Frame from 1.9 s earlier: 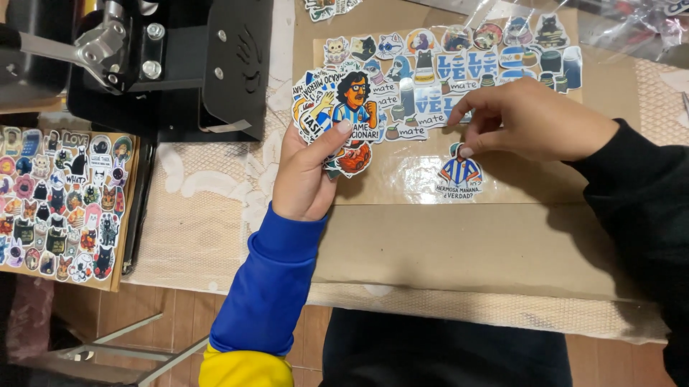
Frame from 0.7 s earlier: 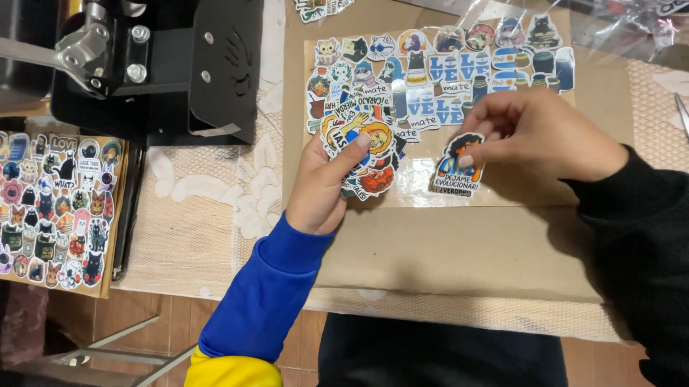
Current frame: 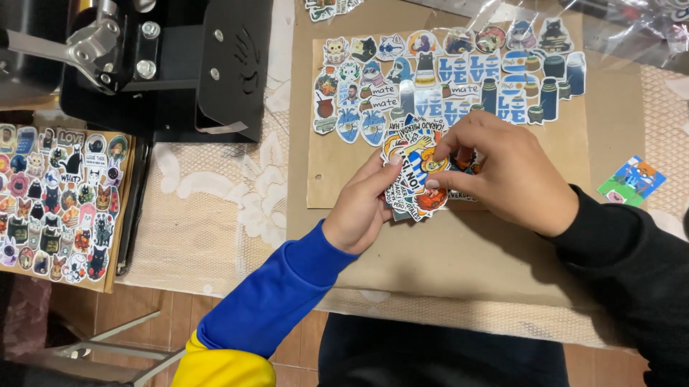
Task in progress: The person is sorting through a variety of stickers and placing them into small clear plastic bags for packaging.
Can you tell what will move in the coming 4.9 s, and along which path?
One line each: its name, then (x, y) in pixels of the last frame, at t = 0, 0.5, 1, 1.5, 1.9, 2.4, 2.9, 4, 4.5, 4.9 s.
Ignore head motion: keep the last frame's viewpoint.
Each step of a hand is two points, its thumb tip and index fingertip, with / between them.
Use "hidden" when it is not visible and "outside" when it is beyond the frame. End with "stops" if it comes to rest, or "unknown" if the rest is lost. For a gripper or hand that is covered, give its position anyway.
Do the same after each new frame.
bunch of cartoon stickers: (415, 172) (415, 166) (408, 162) (403, 160) (410, 164) (420, 175) (423, 177) (414, 177) (412, 179) (399, 168)
'¡Asi, no!' blonde woman sticker: (419, 163) (422, 158) (439, 150) (490, 174) (478, 172) stops
'Carajo mierda' angry woman sticker: hidden hidden hidden hidden hidden hidden hidden (425, 142) (428, 143) (469, 122)
left hand: (398, 159)/(410, 141) (401, 158)/(412, 136) (404, 161)/(410, 135) (416, 178)/(403, 130) (425, 189)/(414, 146) (435, 197)/(428, 156) (438, 202)/(432, 157) (401, 158)/(422, 142) (410, 163)/(426, 145) (394, 151)/(406, 132)
right hand: (432, 183)/(440, 151) (434, 173)/(440, 140) (440, 161)/(455, 149) (505, 174)/(499, 148) (432, 171)/(430, 125) (436, 182)/(444, 151) (440, 184)/(439, 146) (434, 174)/(441, 173) (443, 177)/(436, 161) (482, 147)/(495, 129)

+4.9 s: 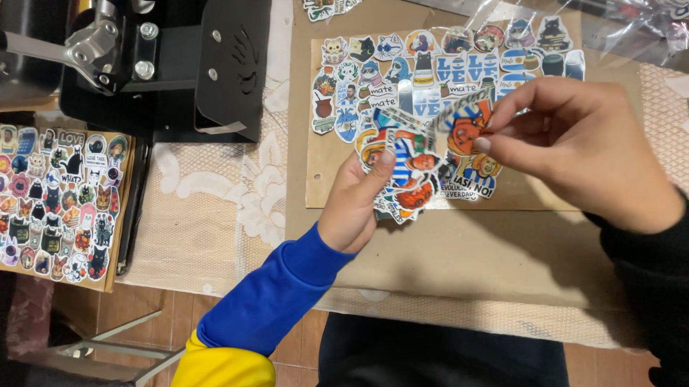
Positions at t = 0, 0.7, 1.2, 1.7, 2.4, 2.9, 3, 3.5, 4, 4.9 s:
bunch of cartoon stickers: (396, 169) (340, 132) (327, 130) (329, 129) (365, 144) (407, 168) (414, 167) (358, 139) (404, 165) (412, 173)
'Carajo mierda' angry woman sticker: (463, 123) (565, 139) (529, 114) (527, 128) (539, 134) stops
'Eso es de bakets' striped-shirt sticker: (407, 157) (342, 120) (330, 118) (332, 119) (369, 135) (416, 157) (423, 156) (504, 149) (468, 169) hidden
left hand: (391, 152)/(404, 133) (321, 118)/(335, 94) (307, 115)/(327, 92) (309, 114)/(326, 90) (343, 127)/(360, 107) (397, 158)/(408, 138) (398, 159)/(411, 142) (342, 131)/(346, 105) (391, 162)/(398, 131) (421, 192)/(421, 149)
right hand: (479, 148)/(492, 130) (567, 114)/(563, 105) (546, 88)/(562, 52) (543, 103)/(547, 70) (566, 49)/(588, 40) (431, 173)/(433, 129) (435, 168)/(439, 134) (529, 153)/(517, 112) (428, 187)/(429, 142) (429, 184)/(424, 143)

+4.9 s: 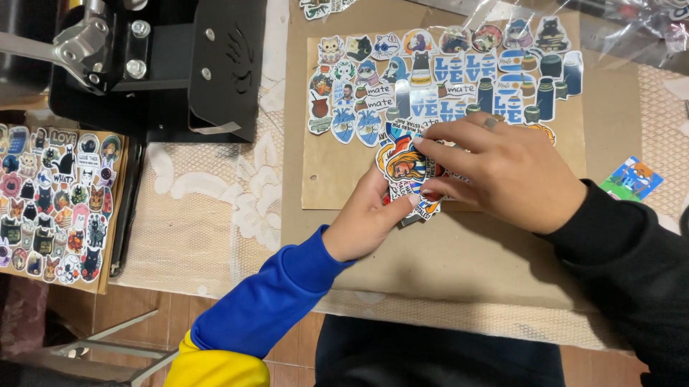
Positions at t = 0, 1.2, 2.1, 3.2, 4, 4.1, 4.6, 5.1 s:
bunch of cartoon stickers: (410, 174) (409, 173) (414, 174) (412, 172) (409, 169) (406, 165) (427, 201) (431, 210)
'Dejame evolucionar' sticker: hidden (417, 176) (422, 180) (415, 178) (514, 158) (491, 186) (483, 208) (483, 208)
'Me muero por estar ahi' sticker: hidden (398, 145) (407, 147) (405, 140) (397, 146) (392, 142) (418, 176) (431, 186)
'Aja las pelotas' bald man sticker: hidden hidden hidden hidden (417, 168) (414, 161) (425, 185) (437, 211)
left hand: (419, 194)/(419, 150) (422, 197)/(424, 158) (391, 159)/(418, 151) (426, 210)/(418, 144) (413, 189)/(410, 145) (413, 182)/(402, 134) (431, 209)/(433, 177) (435, 219)/(442, 187)
right hand: (427, 186)/(423, 145) (443, 171)/(433, 147) (439, 178)/(456, 169) (430, 199)/(416, 165) (529, 149)/(511, 145) (526, 181)/(497, 180) (456, 193)/(421, 166) (460, 210)/(432, 164)

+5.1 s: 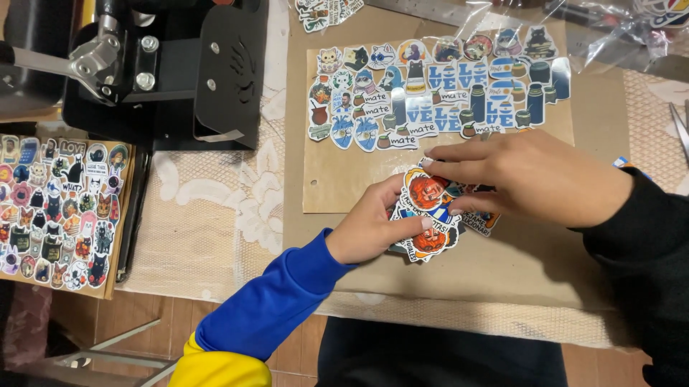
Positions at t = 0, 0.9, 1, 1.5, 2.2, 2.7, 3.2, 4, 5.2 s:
bunch of cartoon stickers: (427, 213) (285, 132) (280, 134) (284, 136) (291, 137) (407, 186) (440, 200) (438, 193) (442, 197)
'Me muero por estar ahi' sticker: (427, 189) (448, 117) (422, 139) (366, 159) (378, 179) hidden hidden hidden (402, 157)
'Aja las pelotas' bald man sticker: (434, 214) (267, 114) (257, 115) (241, 103) (269, 102) (399, 148) (457, 160) hidden (511, 192)
'Me muero por estar ahi' sticker: hidden (310, 162) (305, 164) (312, 171) (310, 168) (416, 222) (426, 218) (442, 211) (455, 211)
left hand: (432, 222)/(438, 190) (291, 143)/(276, 104) (285, 147)/(270, 108) (287, 147)/(279, 116) (292, 144)/(291, 115) (407, 195)/(413, 158) (447, 224)/(450, 176) (441, 212)/(439, 172) (448, 220)/(446, 187)
right hand: (456, 213)/(427, 168) (486, 126)/(479, 130) (463, 145)/(445, 126) (398, 199)/(390, 174) (412, 265)/(395, 217) (465, 228)/(460, 197) (465, 216)/(463, 183) (452, 244)/(466, 201) (457, 215)/(478, 197)

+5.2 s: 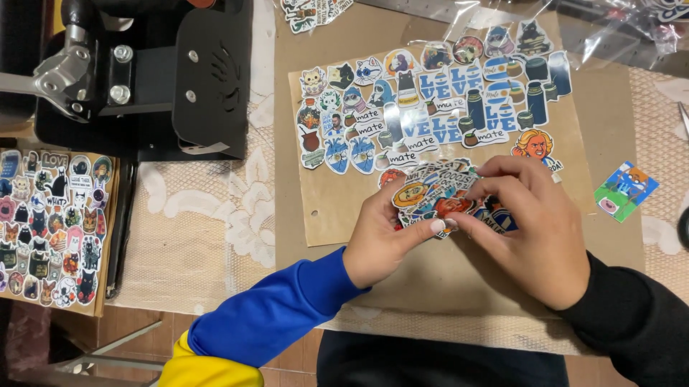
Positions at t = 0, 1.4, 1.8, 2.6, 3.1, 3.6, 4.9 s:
bunch of cartoon stickers: (434, 197) (430, 207) (425, 204) (432, 204) (403, 179) (293, 124) (312, 132)
'Me muero por estar ahi' sticker: (449, 204) (446, 217) (462, 231) (486, 226) (500, 224) stops
'Te quedo listooo' sticker: hidden (435, 189) (427, 193) (433, 187) (520, 170) (543, 169) (510, 174)
'¡Asi, no!' blonde woman sticker: hidden hidden hidden hidden (393, 182) (284, 135) (304, 146)
'Basta chicos' sticker: hidden hidden hidden hidden (398, 141) (278, 92) (303, 105)
left hand: (442, 222)/(437, 185) (419, 195)/(429, 174) (410, 190)/(421, 174) (419, 200)/(434, 173) (382, 171)/(393, 154) (275, 120)/(286, 92) (293, 130)/(306, 107)
right hand: (451, 215)/(471, 195) (472, 224)/(477, 199) (488, 228)/(488, 227) (472, 223)/(463, 198) (570, 182)/(567, 169) (571, 142)/(565, 125) (516, 143)/(502, 121)

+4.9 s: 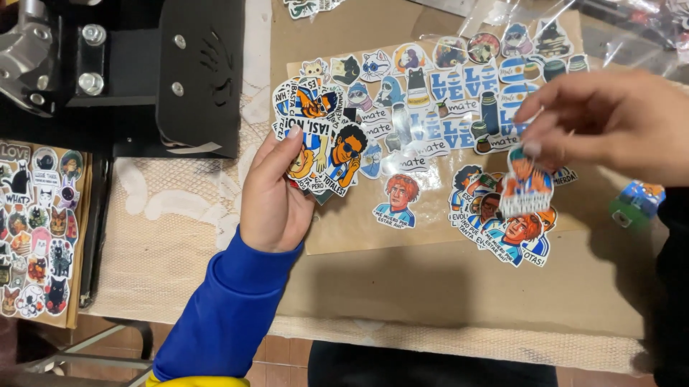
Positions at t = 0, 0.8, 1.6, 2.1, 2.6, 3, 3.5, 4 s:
bunch of cartoon stickers: (319, 133) (409, 195) (462, 204) (452, 214) (439, 211) (246, 134) (248, 135) (251, 132)
'Te quedo listooo' sticker: (527, 185) (509, 255) stops
'¡Asi, no!' blonde woman sticker: (305, 145) (413, 191) (508, 224) (500, 226) stops
'Basta chicos' sticker: (309, 102) hidden (480, 166) (490, 188) (513, 199) (390, 189) (337, 196) (322, 189)
left hand: (298, 131)/(312, 105) (392, 188)/(412, 165) (456, 207)/(458, 178) (452, 219)/(449, 182) (427, 191)/(430, 168) (227, 120)/(239, 81) (219, 118)/(240, 79) (227, 117)/(243, 83)
right hand: (535, 152)/(521, 128) (419, 212)/(412, 159) (523, 193)/(527, 163) (516, 188)/(512, 178) (513, 204)/(506, 194) (406, 168)/(385, 120) (334, 176)/(321, 140) (337, 167)/(330, 141)

